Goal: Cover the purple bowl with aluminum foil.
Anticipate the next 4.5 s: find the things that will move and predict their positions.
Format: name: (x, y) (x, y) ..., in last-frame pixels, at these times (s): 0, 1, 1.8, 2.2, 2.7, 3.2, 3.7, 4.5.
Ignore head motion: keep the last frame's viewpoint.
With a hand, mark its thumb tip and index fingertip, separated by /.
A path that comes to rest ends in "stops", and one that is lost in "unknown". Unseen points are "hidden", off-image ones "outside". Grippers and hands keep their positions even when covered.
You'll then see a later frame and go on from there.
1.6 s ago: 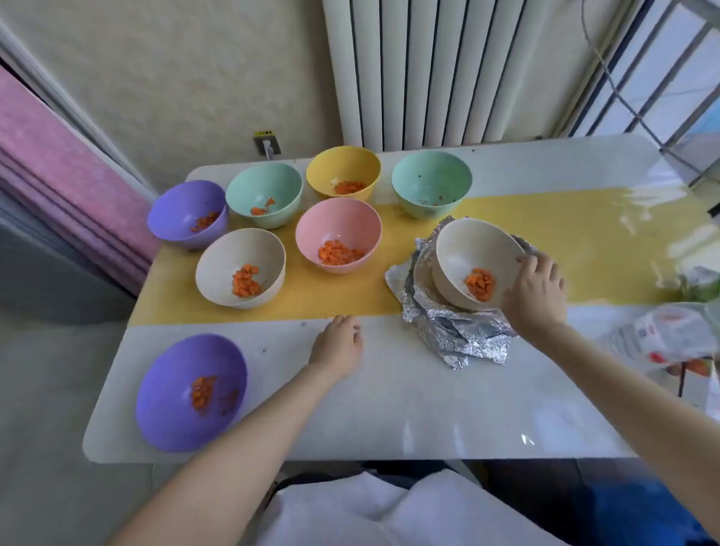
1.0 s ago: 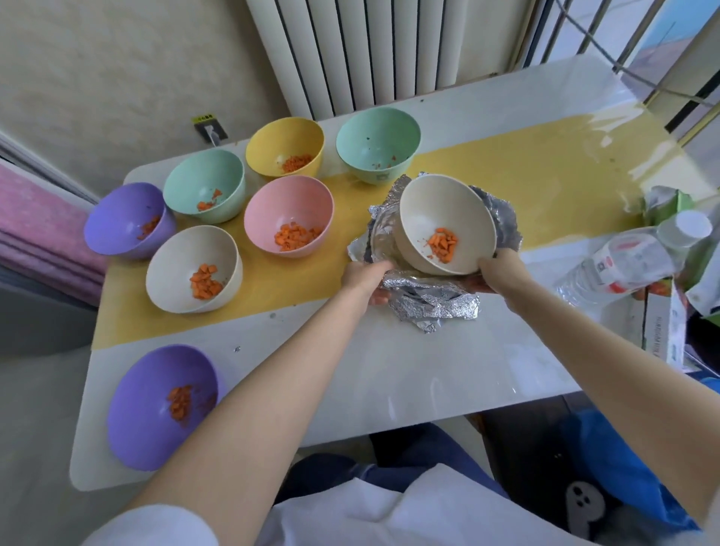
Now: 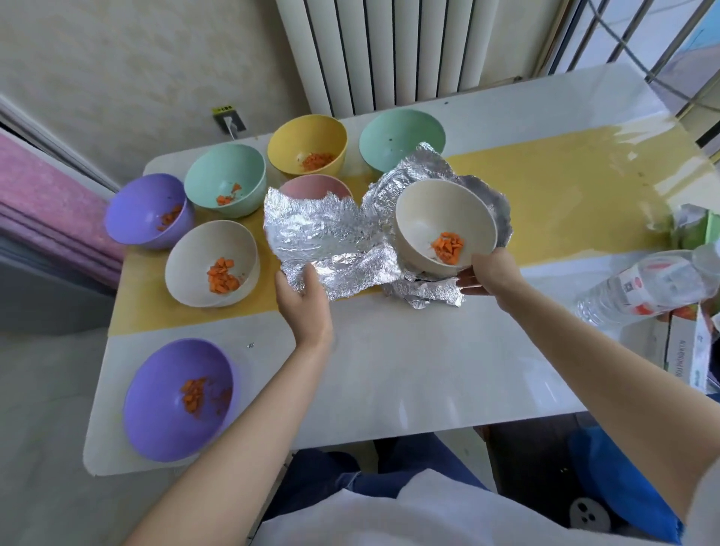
aluminum foil sheet: (332, 242) (245, 350) (175, 399) (179, 410) (181, 382) (181, 386) (189, 388) (189, 401)
cream bowl with diced carrots: (444, 225) (457, 217) stops
stack of crumpled foil sheets: (422, 186) (422, 249) stops
left hand: (309, 266)/(302, 255) (206, 381)/(200, 370) (91, 397)/(91, 428) (111, 397)/(103, 416) (128, 404)/(120, 427) (135, 404)/(106, 415) (124, 383)/(101, 365) (112, 408)/(102, 434)
right hand: (479, 261)/(463, 265) (271, 339)/(282, 350) (209, 352)/(214, 373) (203, 360)/(213, 383) (216, 344)/(227, 369) (211, 348)/(236, 326) (223, 340)/(241, 351) (245, 347)/(245, 370)

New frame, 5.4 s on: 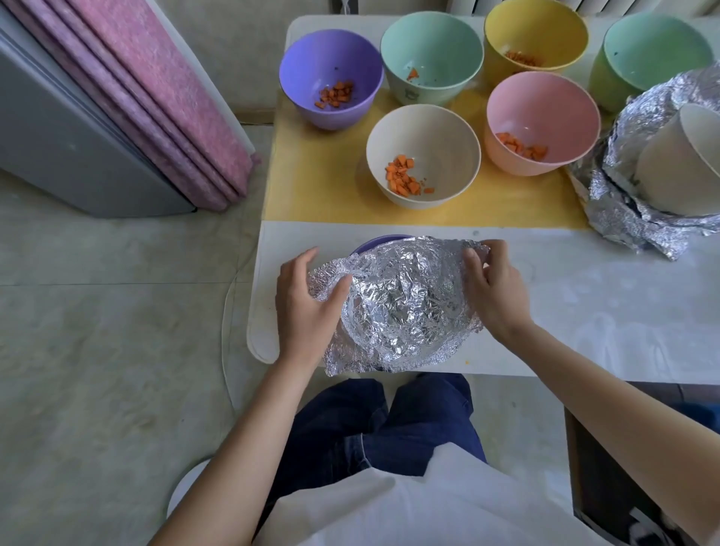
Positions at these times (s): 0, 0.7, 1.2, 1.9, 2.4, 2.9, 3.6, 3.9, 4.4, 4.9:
purple bowl: (381, 242) hidden hidden hidden hidden hidden hidden hidden (391, 305) (391, 304)
left hand: (348, 274)/(322, 250) (348, 236)/(336, 264) (366, 249)/(353, 238) (373, 232)/(363, 240) (382, 259)/(388, 237) (361, 261)/(374, 235) (364, 244)/(373, 231) (371, 254)/(367, 223) (327, 278)/(308, 261) (325, 288)/(338, 296)
right hand: (468, 250)/(477, 256) (454, 231)/(455, 250) (457, 231)/(477, 261) (447, 226)/(466, 226) (407, 261)/(408, 233) (423, 244)/(414, 227) (431, 242)/(418, 244) (433, 243)/(420, 240) (447, 266)/(446, 244) (418, 244)/(404, 232)

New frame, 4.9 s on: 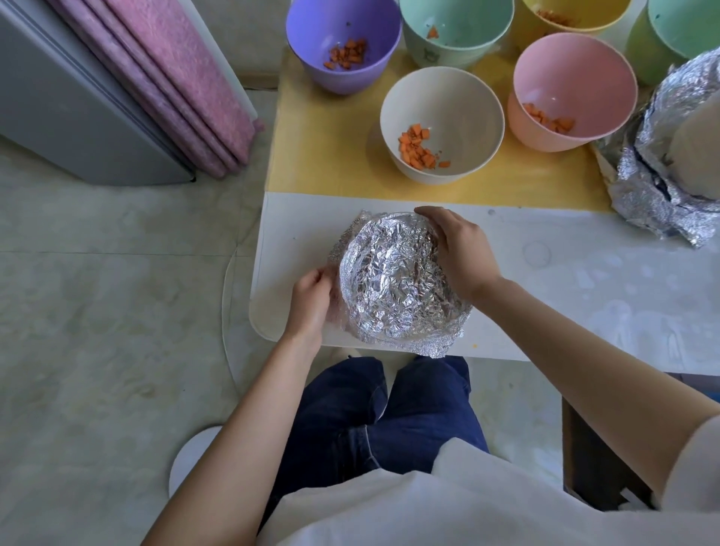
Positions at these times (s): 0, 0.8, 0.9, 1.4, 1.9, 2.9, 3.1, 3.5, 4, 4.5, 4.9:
aluminum foil sheet: (399, 281) (406, 285) (408, 286) (411, 289) (384, 264) (385, 266) (391, 268) (396, 273) (398, 275) (385, 263) (390, 264)
purple bowl: (402, 284) (406, 285) (408, 286) (411, 289) (384, 264) (385, 266) (391, 268) (396, 273) (398, 275) (385, 265) (390, 266)
left hand: (332, 265)/(345, 274) (360, 241)/(359, 207) (361, 241)/(360, 211) (346, 246)/(354, 218) (347, 308)/(335, 303) (328, 223)/(343, 239) (325, 235)/(335, 258) (343, 212)/(352, 191) (339, 224)/(356, 203) (326, 254)/(324, 229) (337, 214)/(351, 198)
right hand: (432, 222)/(418, 208) (409, 231)/(379, 201) (406, 231)/(366, 207) (383, 220)/(370, 217) (433, 239)/(439, 213) (441, 227)/(429, 229) (443, 219)/(444, 198) (396, 197)/(386, 189) (398, 205)/(386, 202) (428, 219)/(431, 193) (434, 214)/(423, 207)

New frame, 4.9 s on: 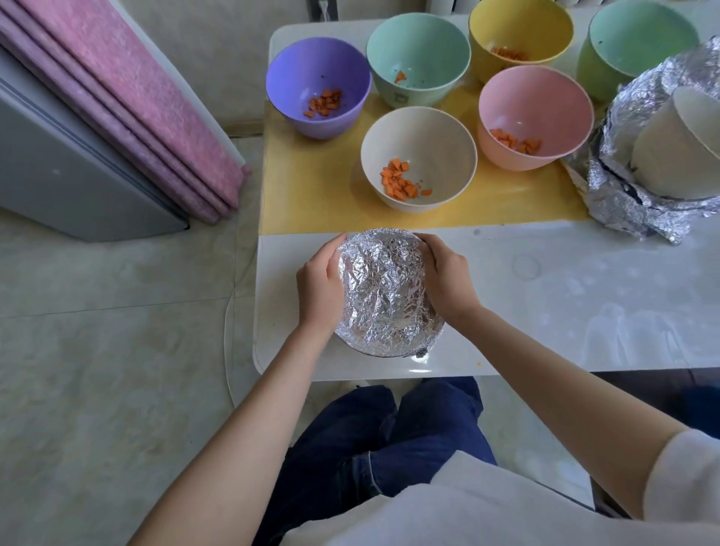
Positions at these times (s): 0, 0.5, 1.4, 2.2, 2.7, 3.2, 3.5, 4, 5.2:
aluminum foil sheet: (386, 293) (387, 294) (408, 318) (410, 320) (416, 327) (417, 331) (419, 333) stops
purple bowl: (386, 295) (387, 296) (408, 320) (410, 322) (417, 329) (418, 333) (420, 335) stops
left hand: (330, 252)/(341, 234) (332, 255)/(335, 239) (342, 279)/(344, 278) (342, 288)/(347, 282) (351, 281)/(354, 269) (358, 285)/(354, 288) (358, 284)/(353, 289) (356, 294)/(358, 287) (362, 293)/(358, 280)
right hand: (422, 242)/(411, 236) (416, 241)/(410, 229) (382, 251)/(360, 252) (385, 252)/(352, 255) (398, 267)/(355, 265) (393, 262)/(359, 266) (385, 266)/(357, 274) (403, 272)/(374, 268) (390, 268)/(379, 274)

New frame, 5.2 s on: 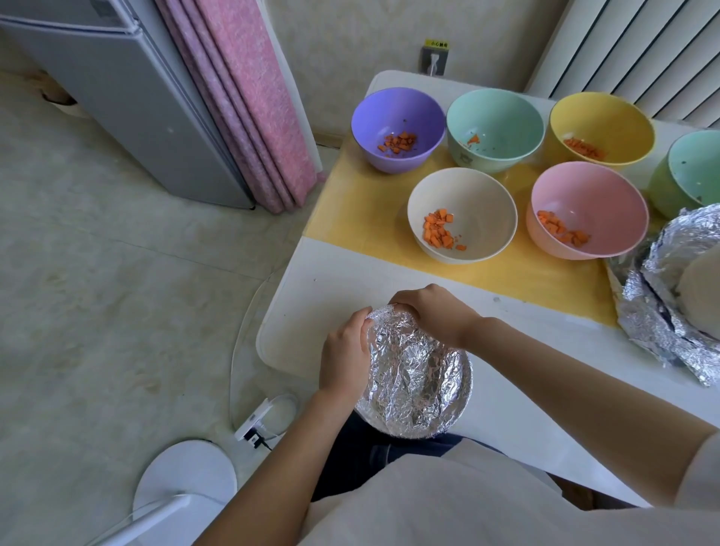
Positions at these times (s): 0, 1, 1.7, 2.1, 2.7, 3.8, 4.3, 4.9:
aluminum foil sheet: (409, 371) (414, 372) (416, 373) (416, 374) (418, 372) (427, 369) (427, 370) (429, 375)
purple bowl: (409, 374) (414, 374) (416, 375) (416, 376) (418, 374) (427, 371) (427, 372) (429, 377)
left hand: (366, 315)/(368, 303) (367, 315)/(373, 308) (366, 317)/(375, 308) (367, 318)/(372, 311) (374, 320)/(382, 303) (372, 325)/(370, 308) (376, 312)/(383, 314) (373, 322)/(381, 311)
right hand: (400, 303)/(390, 304) (407, 310)/(389, 292) (400, 306)/(379, 297) (389, 307)/(375, 304) (404, 305)/(390, 293) (414, 302)/(393, 296) (401, 305)/(388, 304) (408, 302)/(386, 302)

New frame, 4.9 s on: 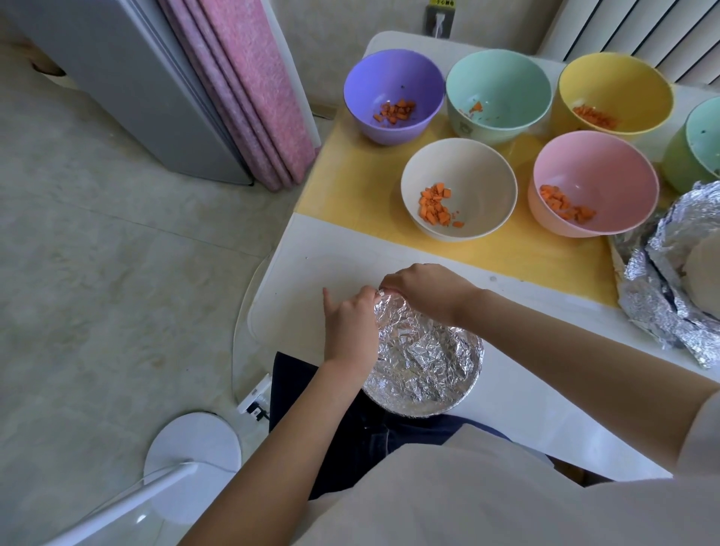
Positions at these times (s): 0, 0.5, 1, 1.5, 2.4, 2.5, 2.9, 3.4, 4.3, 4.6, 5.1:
aluminum foil sheet: (420, 355) (425, 357) (429, 367) (426, 351) (430, 374) (430, 374) (434, 377) (432, 377) (424, 378) (425, 380) (430, 379)
purple bowl: (420, 357) (425, 360) (429, 369) (426, 353) (430, 377) (430, 376) (434, 379) (432, 380) (424, 381) (425, 382) (430, 382)
left hand: (363, 301)/(372, 291) (378, 301)/(387, 297) (384, 305)/(391, 302) (368, 314)/(372, 290) (388, 310)/(393, 294) (387, 310)/(396, 304) (393, 310)/(396, 309) (389, 313)/(395, 310) (384, 317)/(393, 306) (384, 319)/(391, 310) (386, 316)/(392, 313)
right hand: (400, 281)/(377, 281) (409, 287)/(396, 285) (423, 299)/(403, 297) (414, 286)/(405, 268) (415, 305)/(396, 305) (418, 305)/(397, 304) (426, 305)/(397, 296) (421, 307)/(402, 309) (411, 309)/(397, 304) (427, 309)/(398, 297) (421, 313)/(395, 305)

